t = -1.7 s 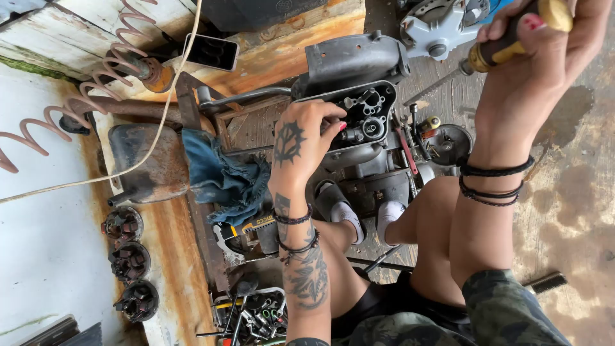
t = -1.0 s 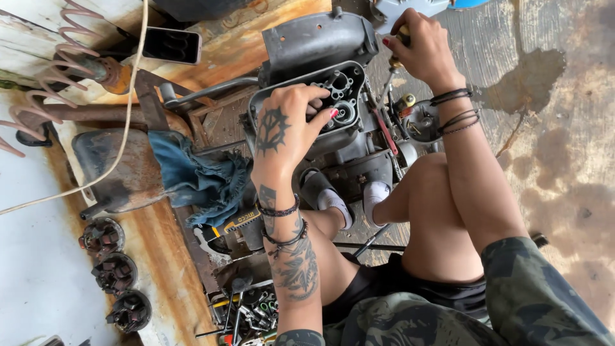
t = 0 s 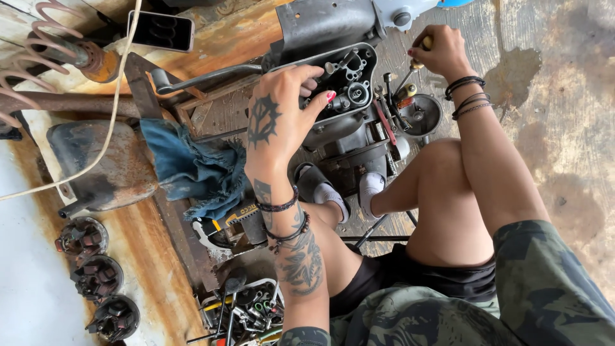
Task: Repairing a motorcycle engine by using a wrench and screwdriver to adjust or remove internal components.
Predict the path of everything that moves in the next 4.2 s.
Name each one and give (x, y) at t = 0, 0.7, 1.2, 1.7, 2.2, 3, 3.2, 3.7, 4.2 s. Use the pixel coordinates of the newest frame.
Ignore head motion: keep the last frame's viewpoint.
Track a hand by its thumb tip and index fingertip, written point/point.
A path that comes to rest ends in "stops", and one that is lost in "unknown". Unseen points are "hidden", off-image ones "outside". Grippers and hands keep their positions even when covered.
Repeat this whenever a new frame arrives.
yellow and black screwdriver: (415, 64) (392, 77) (388, 66) (385, 66) (381, 67) stops
left hand: (333, 94)/(324, 74) (336, 92)/(328, 70) (340, 92)/(332, 71) (343, 93)/(334, 70) (340, 94)/(332, 71) (333, 85)/(325, 66) (331, 86)/(322, 65) (330, 89)/(328, 63) (336, 47)/(333, 44)
right hand: (409, 53)/(417, 45) (380, 81)/(390, 66) (376, 78)/(389, 64) (368, 76)/(377, 55) (377, 59)/(385, 59) (378, 95)/(380, 97) (369, 99)/(383, 88) (400, 26)/(396, 20) (385, 74)/(385, 74)

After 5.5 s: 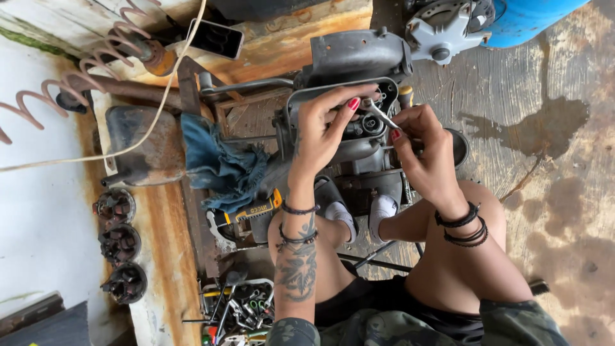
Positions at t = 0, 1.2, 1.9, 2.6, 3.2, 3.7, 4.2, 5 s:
silver combination wrench: (386, 119) (382, 147) (358, 171) (335, 152) (335, 132) (338, 131) (362, 145) (373, 134)
left hand: (359, 99)/(375, 85) (353, 127)/(361, 126) (362, 130)/(362, 125) (344, 127)/(342, 121) (325, 134)/(330, 112) (310, 114)/(301, 84) (365, 125)/(371, 98) (350, 123)/(356, 118)
right hand: (398, 132)/(394, 122) (387, 153)/(386, 146) (367, 169)/(359, 154) (339, 152)/(337, 142) (350, 134)/(346, 124) (392, 117)/(383, 117) (362, 150)/(362, 149) (388, 139)/(381, 145)

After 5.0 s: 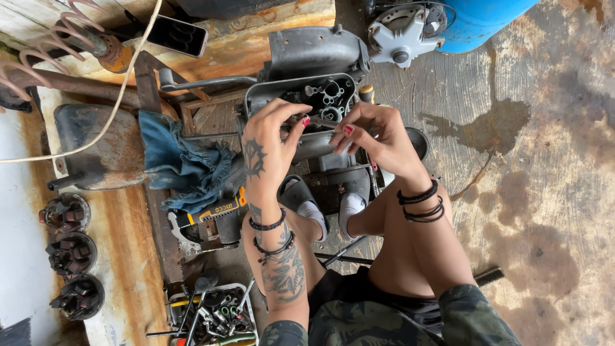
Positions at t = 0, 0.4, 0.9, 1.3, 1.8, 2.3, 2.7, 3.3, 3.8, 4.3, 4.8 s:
silver combination wrench: (329, 124) (335, 133) (341, 127) (341, 138) (344, 144) (343, 139) (347, 145) (339, 149) (329, 146) (330, 155) (297, 156)
left hand: (306, 114)/(312, 108) (302, 118)/(306, 111) (300, 120)/(306, 114) (301, 123)/(308, 115) (308, 124)/(311, 119) (313, 119)/(311, 121) (310, 122)/(311, 122) (309, 117)/(308, 112) (330, 159)/(322, 155) (339, 186)/(333, 174) (280, 171)/(279, 164)
right hand: (343, 128)/(337, 135) (346, 135)/(357, 142) (353, 130)/(354, 120) (346, 140)/(341, 135) (346, 140)/(344, 140) (347, 136)/(347, 136) (345, 138)/(344, 138) (338, 146)/(337, 137) (331, 147)/(327, 135) (324, 147)/(332, 120) (302, 137)/(319, 119)

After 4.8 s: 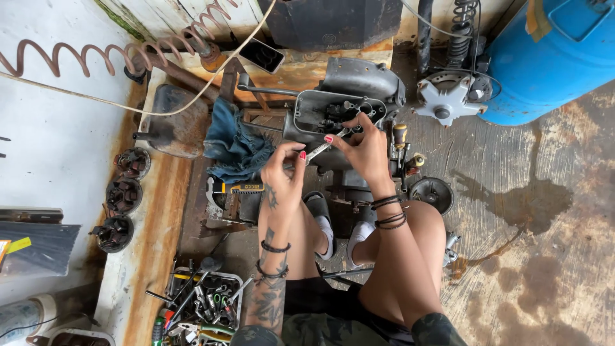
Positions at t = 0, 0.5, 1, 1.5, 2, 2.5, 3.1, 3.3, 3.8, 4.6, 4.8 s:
silver combination wrench: (319, 149) (319, 127) (332, 106) (347, 101) (353, 103) (353, 101) (368, 119) (369, 128) (367, 133) (359, 151) (363, 149)
left hand: (302, 154)/(303, 148) (291, 117)/(290, 107) (325, 71)/(326, 67) (356, 71)/(355, 61) (367, 68)/(366, 56) (367, 70)/(364, 58) (383, 99)/(380, 77) (380, 94)/(376, 80) (338, 119)/(344, 118) (337, 126)/(336, 127) (339, 125)/(336, 126)
right hand: (328, 137)/(345, 128) (358, 146)/(344, 132) (355, 146)/(345, 128) (355, 149)/(344, 129) (363, 144)/(352, 128) (371, 126)/(366, 119) (362, 123)/(364, 118) (371, 122)/(370, 125) (370, 130)/(372, 134) (362, 147)/(356, 150) (363, 150)/(362, 143)

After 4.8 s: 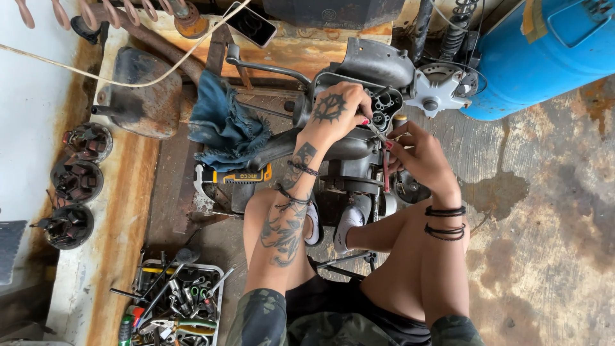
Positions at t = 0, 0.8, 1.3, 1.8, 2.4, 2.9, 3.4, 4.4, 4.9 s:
silver combination wrench: (390, 144) (369, 151) (354, 145) (373, 144) (390, 137) (386, 135) (381, 143) (355, 132) (363, 77)
left hand: (366, 117)/(365, 118) (355, 119)/(361, 110) (351, 121)/(362, 110) (353, 116)/(363, 107) (356, 119)/(362, 109) (359, 122)/(362, 112) (369, 121)/(362, 111) (367, 86)/(366, 78) (338, 50)/(342, 46)
right hand: (391, 146)/(389, 138) (369, 142)/(359, 158) (359, 140)/(346, 150) (373, 156)/(371, 134) (391, 140)/(385, 125) (389, 138)/(383, 127) (382, 153)/(377, 138) (340, 153)/(343, 134) (358, 85)/(365, 90)

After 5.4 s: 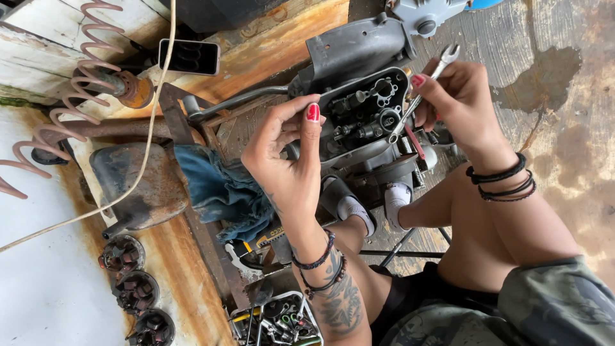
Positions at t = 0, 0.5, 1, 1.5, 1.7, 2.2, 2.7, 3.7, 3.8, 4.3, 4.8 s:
silver combination wrench: (423, 94) (415, 119) (420, 122) (417, 133) (413, 131) (407, 144) (361, 156) (409, 125) (408, 125) (391, 163) (380, 164)
left hand: (310, 107)/(315, 102) (330, 107)/(336, 100) (356, 109)/(358, 99) (360, 110)/(359, 99) (358, 112)/(358, 101) (358, 117)/(355, 105) (358, 116)/(358, 103) (348, 142)/(362, 126) (352, 144)/(363, 125) (355, 136)/(362, 122) (351, 137)/(361, 122)
right hand: (412, 78)/(413, 96) (457, 136)/(409, 118) (420, 126)/(432, 138) (410, 137)/(412, 132) (408, 135)/(410, 132) (405, 149)/(409, 152) (360, 155)/(364, 166) (411, 126)/(410, 125) (409, 125)/(411, 126) (386, 155)/(387, 162) (378, 165)/(373, 169)

